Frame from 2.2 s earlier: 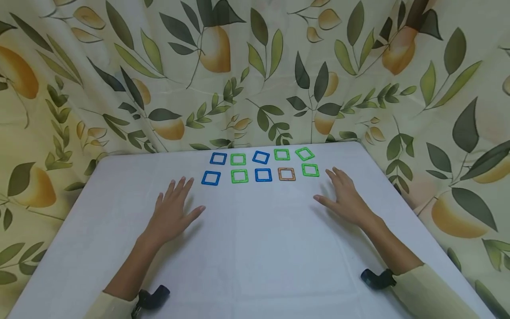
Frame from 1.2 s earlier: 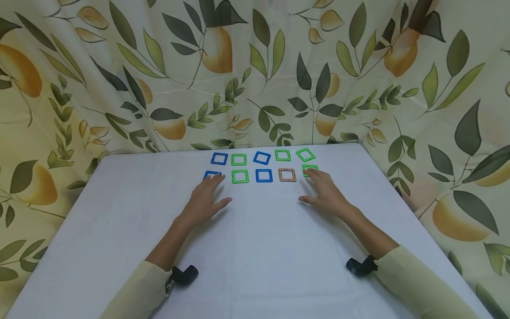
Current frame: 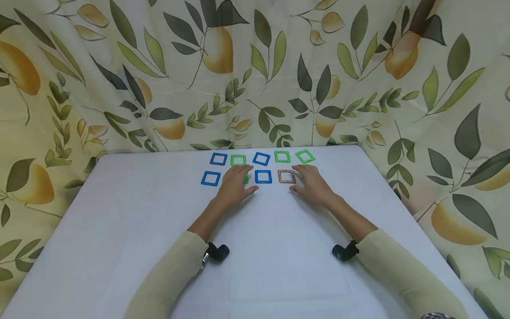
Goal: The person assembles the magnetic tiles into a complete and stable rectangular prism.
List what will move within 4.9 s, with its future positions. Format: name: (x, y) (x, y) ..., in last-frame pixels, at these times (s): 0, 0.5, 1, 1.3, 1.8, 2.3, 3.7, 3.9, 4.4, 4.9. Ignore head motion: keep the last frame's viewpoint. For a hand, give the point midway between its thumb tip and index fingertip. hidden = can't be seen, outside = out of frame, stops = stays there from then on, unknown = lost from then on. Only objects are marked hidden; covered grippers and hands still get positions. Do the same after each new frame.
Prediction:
blue square magnetic tile: (263, 176) (263, 176) (264, 177) (264, 176) (264, 177) (264, 177) (260, 187) stops
orange square magnetic tile: (287, 176) (287, 176) (286, 176) (285, 176) (281, 176) (280, 177) (276, 187) stops
left hand: (264, 177) (269, 174) (271, 175) (271, 175) (271, 175) (271, 175) (248, 176) stops
right hand: (300, 177) (300, 176) (297, 176) (295, 176) (291, 175) (290, 176) (286, 186) stops

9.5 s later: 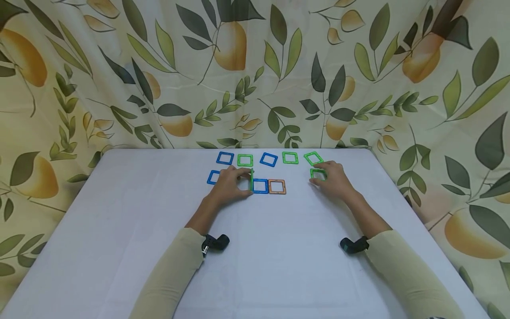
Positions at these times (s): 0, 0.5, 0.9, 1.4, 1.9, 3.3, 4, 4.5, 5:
green square magnetic tile: (319, 175) (319, 175) (320, 176) (319, 176) (313, 176) (278, 180) (267, 183) (263, 185) (260, 187)
right hand: (321, 173) (331, 174) (333, 175) (333, 175) (329, 175) (295, 179) (282, 181) (278, 184) (275, 185)

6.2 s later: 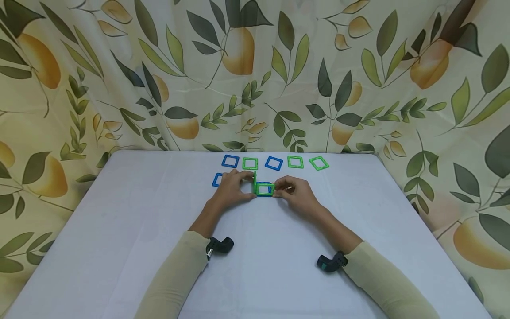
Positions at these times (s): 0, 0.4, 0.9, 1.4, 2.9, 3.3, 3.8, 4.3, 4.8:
right hand: (284, 188) (302, 177) (318, 169) (329, 163) (332, 163) (333, 164) (333, 164) (334, 165) (327, 169)

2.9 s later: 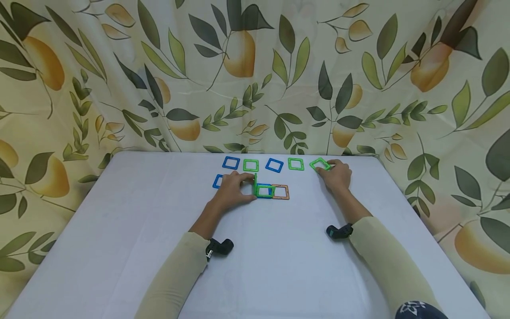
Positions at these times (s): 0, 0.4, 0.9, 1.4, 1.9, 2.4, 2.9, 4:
green square magnetic tile: (320, 165) (321, 165) (320, 167) (319, 167) (313, 172) (307, 176) (302, 180) (292, 189)
right hand: (332, 165) (333, 166) (333, 166) (334, 167) (328, 171) (322, 175) (317, 178) (306, 188)

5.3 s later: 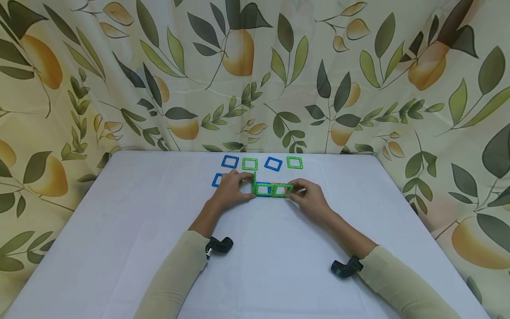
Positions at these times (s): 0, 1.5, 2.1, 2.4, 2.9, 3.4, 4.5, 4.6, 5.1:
orange square magnetic tile: (279, 190) (262, 212) stops
green square magnetic tile: (264, 190) (254, 192) stops
green square magnetic tile: (282, 190) (254, 210) stops
right hand: (295, 191) (268, 216) (281, 194) (292, 180) (303, 169) (307, 165) (309, 160) (308, 160) (311, 163)

